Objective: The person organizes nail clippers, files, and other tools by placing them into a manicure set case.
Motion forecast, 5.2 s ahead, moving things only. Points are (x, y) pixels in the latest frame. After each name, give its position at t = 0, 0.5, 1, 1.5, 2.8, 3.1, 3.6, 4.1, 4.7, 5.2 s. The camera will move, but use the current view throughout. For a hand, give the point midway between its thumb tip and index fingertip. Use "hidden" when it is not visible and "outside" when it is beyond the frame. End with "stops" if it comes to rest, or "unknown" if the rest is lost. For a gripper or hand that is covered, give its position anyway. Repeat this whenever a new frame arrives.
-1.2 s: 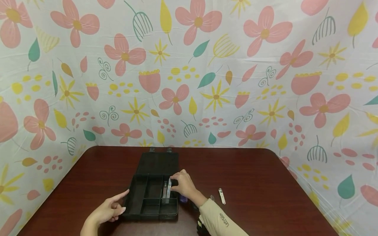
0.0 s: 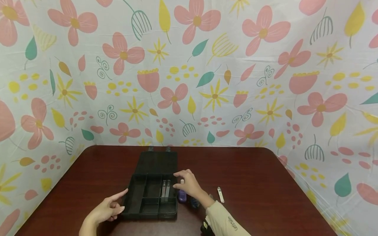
right hand: (180, 180) (186, 181) (192, 180) (199, 183) (218, 187) (221, 190) (223, 192) (223, 193) stops

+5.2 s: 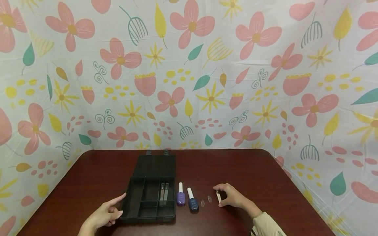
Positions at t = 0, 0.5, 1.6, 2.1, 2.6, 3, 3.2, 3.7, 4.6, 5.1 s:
silver nail clipper: (219, 197) (219, 197) (218, 195) (212, 192) (206, 190) (198, 188) (196, 187) (190, 184) (179, 179) (167, 178)
right hand: (221, 196) (221, 195) (221, 192) (216, 187) (210, 185) (202, 183) (201, 183) (196, 179) (185, 173) (173, 172)

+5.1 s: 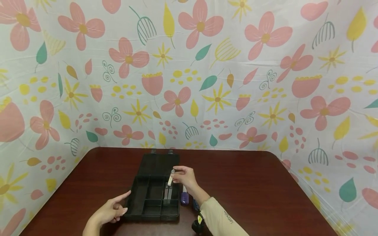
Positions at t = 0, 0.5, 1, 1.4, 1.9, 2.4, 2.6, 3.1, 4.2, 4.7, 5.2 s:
silver nail clipper: (171, 178) (164, 180) (159, 185) (155, 190) (153, 194) stops
right hand: (178, 171) (171, 174) (166, 180) (161, 185) (160, 189) (157, 191) (159, 190) (161, 188) (174, 184) (182, 184) (191, 185)

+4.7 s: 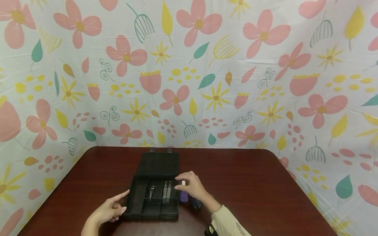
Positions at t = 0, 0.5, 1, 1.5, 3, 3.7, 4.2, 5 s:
right hand: (181, 183) (189, 184) (196, 187) (204, 190) (218, 199) (217, 199) (218, 200) (214, 196)

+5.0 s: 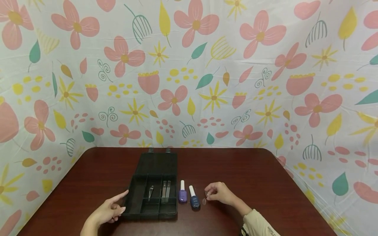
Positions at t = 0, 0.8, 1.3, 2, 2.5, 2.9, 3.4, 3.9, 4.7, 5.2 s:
clear artificial nail tip: (206, 194) (199, 192) (191, 192) (180, 195) (175, 196) (170, 197) (163, 199) (157, 201) (155, 207) (155, 207)
right hand: (212, 195) (204, 192) (197, 193) (188, 194) (181, 197) (176, 198) (169, 199) (163, 201) (161, 202) (163, 200)

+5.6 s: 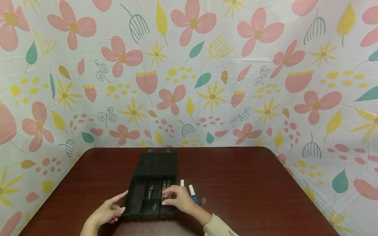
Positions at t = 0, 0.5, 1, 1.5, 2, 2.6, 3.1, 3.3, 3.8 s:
right hand: (168, 198) (177, 196) (187, 196) (195, 197) (203, 197) (209, 200) (210, 202) stops

